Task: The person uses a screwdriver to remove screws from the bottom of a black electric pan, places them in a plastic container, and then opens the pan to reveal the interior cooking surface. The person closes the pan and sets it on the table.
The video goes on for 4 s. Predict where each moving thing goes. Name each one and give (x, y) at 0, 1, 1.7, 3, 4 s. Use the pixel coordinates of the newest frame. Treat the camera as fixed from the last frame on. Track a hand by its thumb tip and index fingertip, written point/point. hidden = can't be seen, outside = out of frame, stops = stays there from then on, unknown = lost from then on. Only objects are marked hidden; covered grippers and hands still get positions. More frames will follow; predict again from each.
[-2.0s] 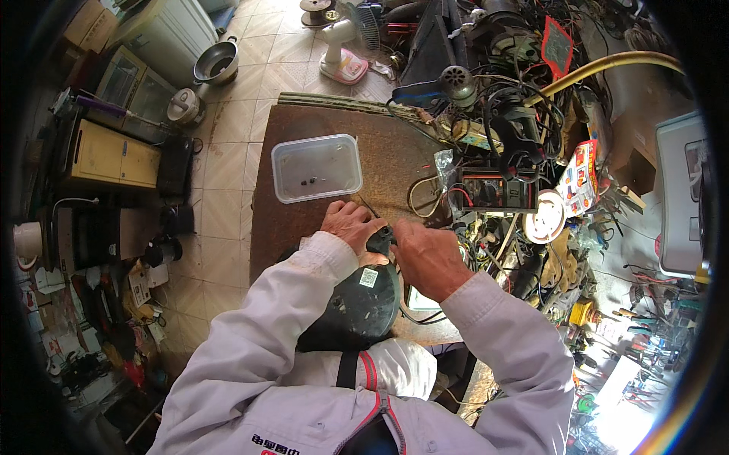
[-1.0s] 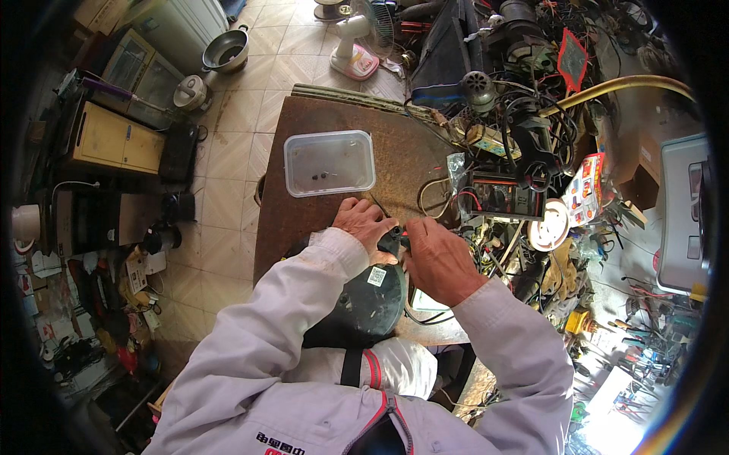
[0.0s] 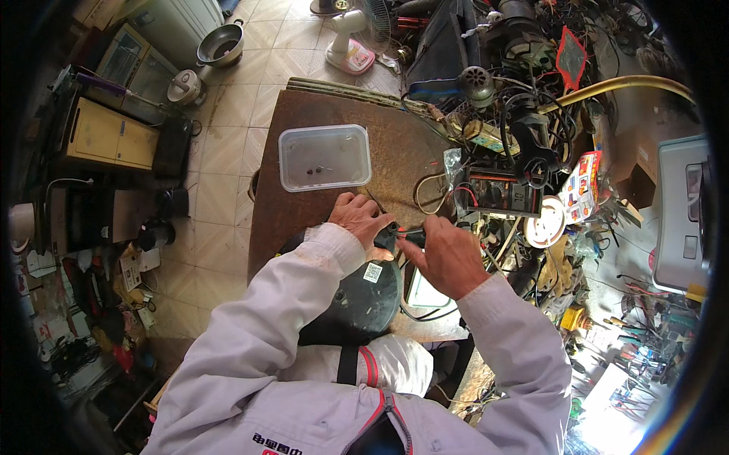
green-handled screwdriver: (415, 234) (409, 236) (404, 234) stops
right hand: (404, 245)/(429, 234) (403, 248)/(420, 232) (407, 245)/(419, 235) (405, 246)/(413, 242) (411, 249)/(418, 244)

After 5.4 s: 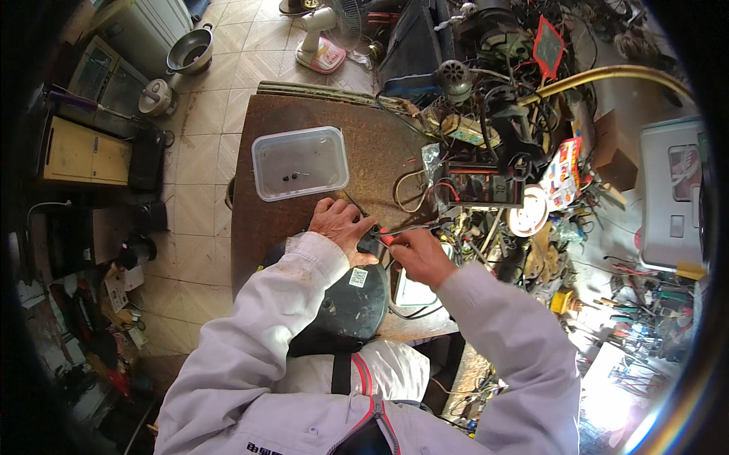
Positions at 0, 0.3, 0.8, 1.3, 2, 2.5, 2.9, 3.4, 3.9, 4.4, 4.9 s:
green-handled screwdriver: (387, 245) (403, 298) (383, 303) hidden hidden hidden hidden hidden hidden hidden hidden
red-handled screwdriver: (382, 233) (382, 233) (382, 233) (382, 233) (440, 251) (410, 244) (392, 238) (402, 244) (397, 243) stops
right hand: (393, 250)/(393, 250) (403, 305)/(402, 295) (381, 315)/(386, 296) (388, 275)/(395, 260) (435, 262)/(444, 243) (408, 255)/(413, 237) (390, 250)/(402, 244) (393, 248)/(413, 244) stops

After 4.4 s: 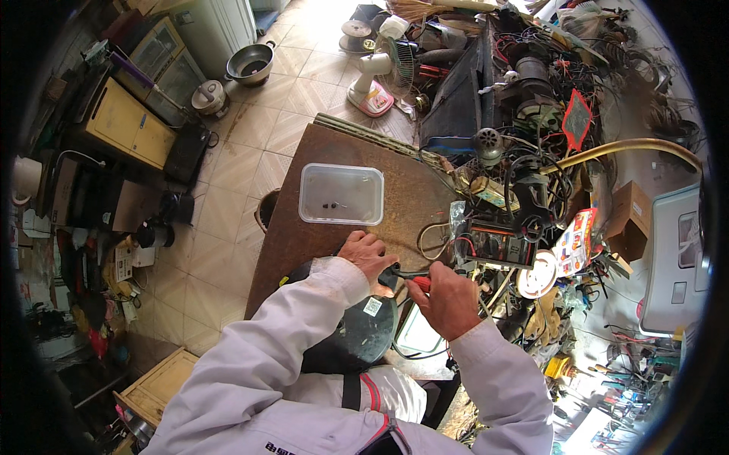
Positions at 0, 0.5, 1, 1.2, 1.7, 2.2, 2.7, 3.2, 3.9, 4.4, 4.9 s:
red-handled screwdriver: (419, 282) (416, 285) (422, 283) (423, 286) (439, 283) (423, 219) (349, 208) (364, 222) (367, 245) (367, 246) (380, 220)
left hand: (388, 296)/(393, 260) (386, 296)/(392, 259) (386, 286)/(385, 238) (363, 276)/(341, 234) (347, 270)/(333, 249) (348, 274)/(337, 253) (354, 277)/(339, 254) stops
right hand: (412, 286)/(432, 281) (408, 287)/(428, 283) (411, 282)/(431, 283) (412, 284)/(431, 287) (433, 287)/(441, 278) (405, 225)/(411, 223) (353, 211)/(355, 210) (362, 231)/(361, 226) (365, 253)/(365, 246) (364, 255)/(363, 247) (375, 232)/(376, 225)

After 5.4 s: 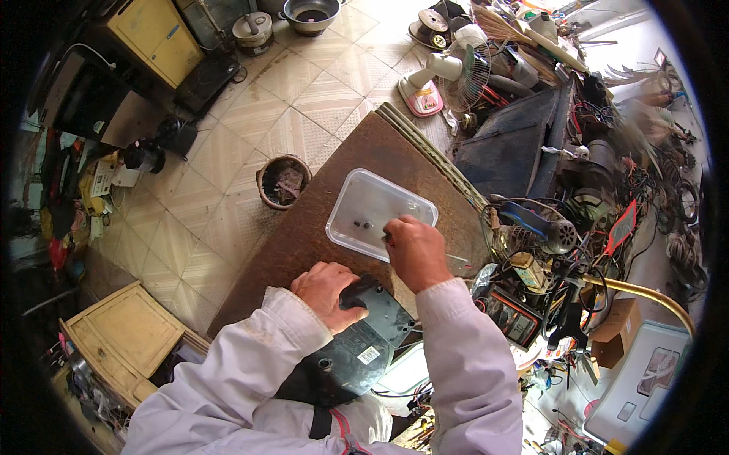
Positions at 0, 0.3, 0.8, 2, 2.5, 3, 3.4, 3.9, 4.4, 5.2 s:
black electric pan: (350, 346) (348, 346) (349, 347) (344, 352) (346, 346) (346, 347) (341, 346) (335, 344) (327, 338) (336, 343)
red-handled screwdriver: (388, 237) (369, 224) (370, 219) (359, 299) (457, 307) (463, 344) (408, 402) (401, 399) (391, 369) (391, 369)
left hand: (362, 314)/(353, 279) (363, 314)/(353, 283) (364, 314)/(356, 281) (364, 308)/(357, 280) (365, 307)/(361, 272) (361, 307)/(364, 271) (356, 304)/(364, 270) (345, 295)/(355, 262) (338, 285)/(346, 252) (353, 298)/(375, 265)
right hand: (390, 237)/(392, 233) (377, 226)/(376, 225) (378, 222)/(376, 220) (365, 303)/(366, 294) (436, 300)/(451, 286) (450, 340)/(465, 333) (399, 399)/(408, 397) (381, 388)/(390, 390) (361, 372)/(374, 359) (357, 372)/(366, 367)

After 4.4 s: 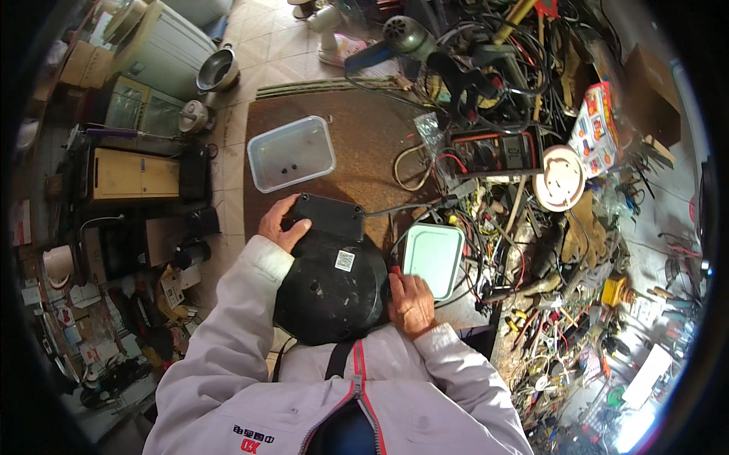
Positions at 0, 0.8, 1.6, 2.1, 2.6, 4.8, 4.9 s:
green-handled screwdriver: hidden hidden (361, 215) (336, 195) (339, 195) (327, 196) (327, 196)
left hand: (306, 224)/(298, 196) (321, 226)/(317, 189) (323, 229)/(321, 190) stops
right hand: (395, 294)/(394, 273) (402, 298)/(404, 288) (360, 224)/(367, 204) (336, 200)/(341, 184) (338, 200)/(344, 183) (326, 201)/(327, 184) (327, 202)/(328, 185)

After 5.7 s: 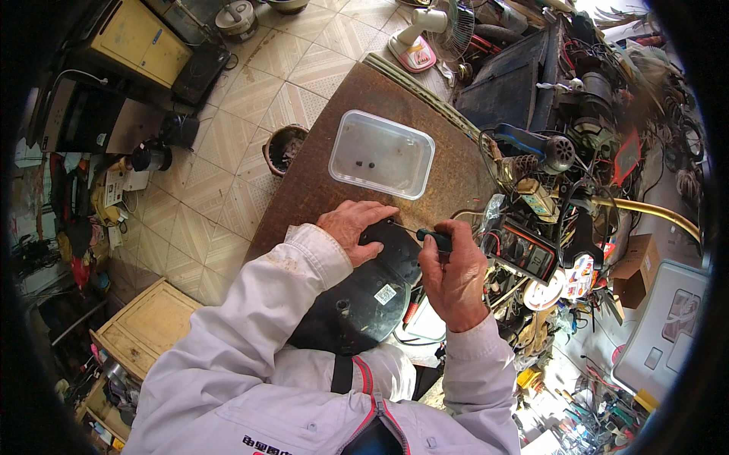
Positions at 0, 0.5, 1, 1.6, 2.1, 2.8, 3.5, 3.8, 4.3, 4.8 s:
green-handled screwdriver: (429, 237) (430, 235) (427, 235) (411, 243) (424, 244) (406, 231) stops
right hand: (426, 239)/(437, 227) (427, 238)/(438, 227) (423, 240)/(433, 226) (414, 265)/(413, 244) (421, 254)/(429, 241) (407, 242)/(413, 230) (406, 238)/(420, 236) (404, 236)/(423, 238) (429, 249)/(434, 243) (418, 237)/(428, 233)

